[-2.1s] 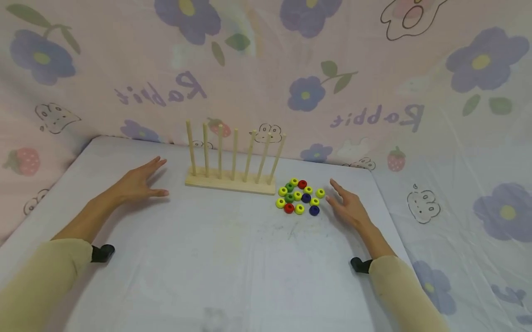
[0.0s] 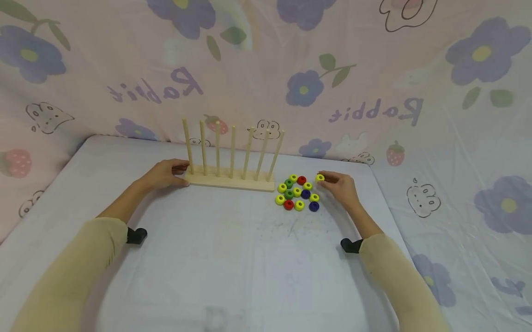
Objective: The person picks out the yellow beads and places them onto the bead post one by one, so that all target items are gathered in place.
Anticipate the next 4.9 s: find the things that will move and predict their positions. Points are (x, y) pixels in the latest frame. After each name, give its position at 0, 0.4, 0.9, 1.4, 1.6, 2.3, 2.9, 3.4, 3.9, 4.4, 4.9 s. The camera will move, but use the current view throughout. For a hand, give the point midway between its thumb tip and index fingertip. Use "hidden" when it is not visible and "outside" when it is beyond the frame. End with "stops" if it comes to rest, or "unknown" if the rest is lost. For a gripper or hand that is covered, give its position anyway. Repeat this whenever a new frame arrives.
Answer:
yellow bead: (320, 178) (317, 167) (314, 151) (307, 136) (302, 132) (278, 118) (255, 113) (234, 113) (219, 112) (203, 112) (189, 113)
right hand: (322, 177) (319, 166) (316, 151) (309, 135) (304, 131) (279, 117) (255, 111) (233, 111) (218, 110) (203, 110) (190, 113)

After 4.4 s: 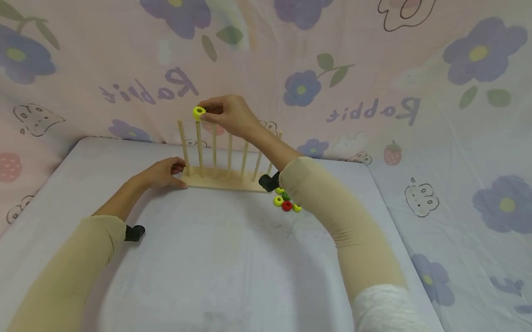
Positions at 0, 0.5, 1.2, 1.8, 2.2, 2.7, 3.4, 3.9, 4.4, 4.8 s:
yellow bead: (199, 113) (184, 114) (178, 120) (188, 173) stops
right hand: (199, 111) (185, 114) (179, 120) (182, 116) (199, 108) (235, 112) (281, 117) (306, 135) (319, 164) (320, 179)

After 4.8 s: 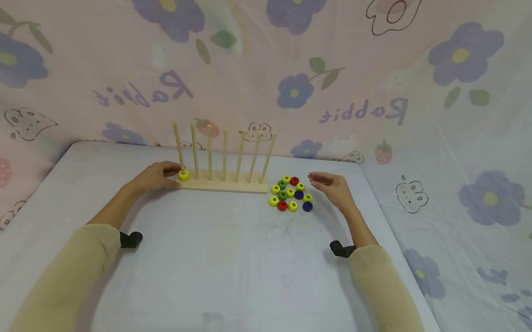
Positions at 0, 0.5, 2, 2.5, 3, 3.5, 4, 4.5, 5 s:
yellow bead: (308, 198) (308, 198) (311, 182) (307, 164) (304, 149) (297, 134) (283, 121) (264, 119) (241, 117)
right hand: (314, 178) (316, 196) (313, 182) (311, 164) (307, 149) (299, 133) (285, 121) (265, 119) (241, 116)

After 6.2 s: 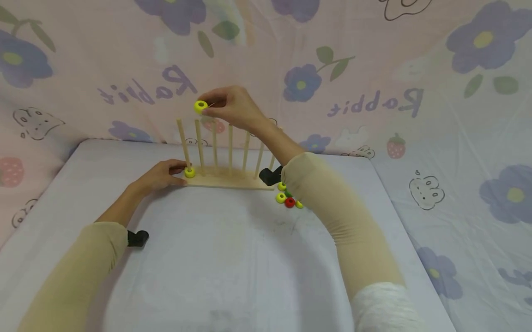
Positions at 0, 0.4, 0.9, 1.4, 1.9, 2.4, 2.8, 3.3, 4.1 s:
yellow bead: (200, 106) (186, 110) (178, 114) (178, 118) (190, 169) stops
right hand: (200, 105) (187, 109) (179, 115) (178, 119) (181, 118) (193, 111) (216, 110) (247, 109) (284, 119)

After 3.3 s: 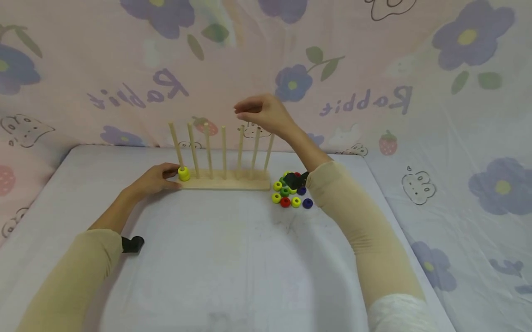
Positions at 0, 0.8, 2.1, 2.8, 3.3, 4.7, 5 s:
yellow bead: hidden (303, 183) (303, 183) (303, 183) (303, 184) (306, 168) (304, 160)
right hand: (238, 111) (275, 119) (307, 166) (310, 180) (307, 184) (309, 168) (307, 160)

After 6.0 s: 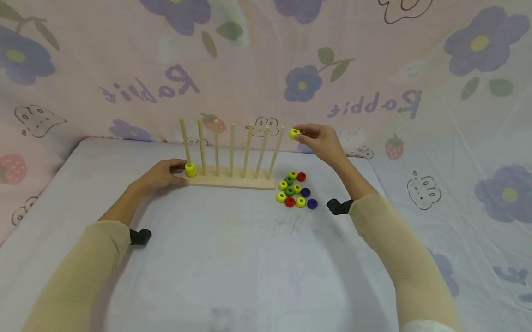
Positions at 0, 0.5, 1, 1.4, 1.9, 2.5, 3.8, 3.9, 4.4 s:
yellow bead: (295, 134) (287, 121) (271, 114) (251, 111) (232, 108) (208, 107) (180, 118) (180, 119) (189, 163)
right hand: (297, 132) (289, 120) (272, 113) (252, 109) (232, 107) (209, 106) (180, 117) (180, 118) (184, 114)

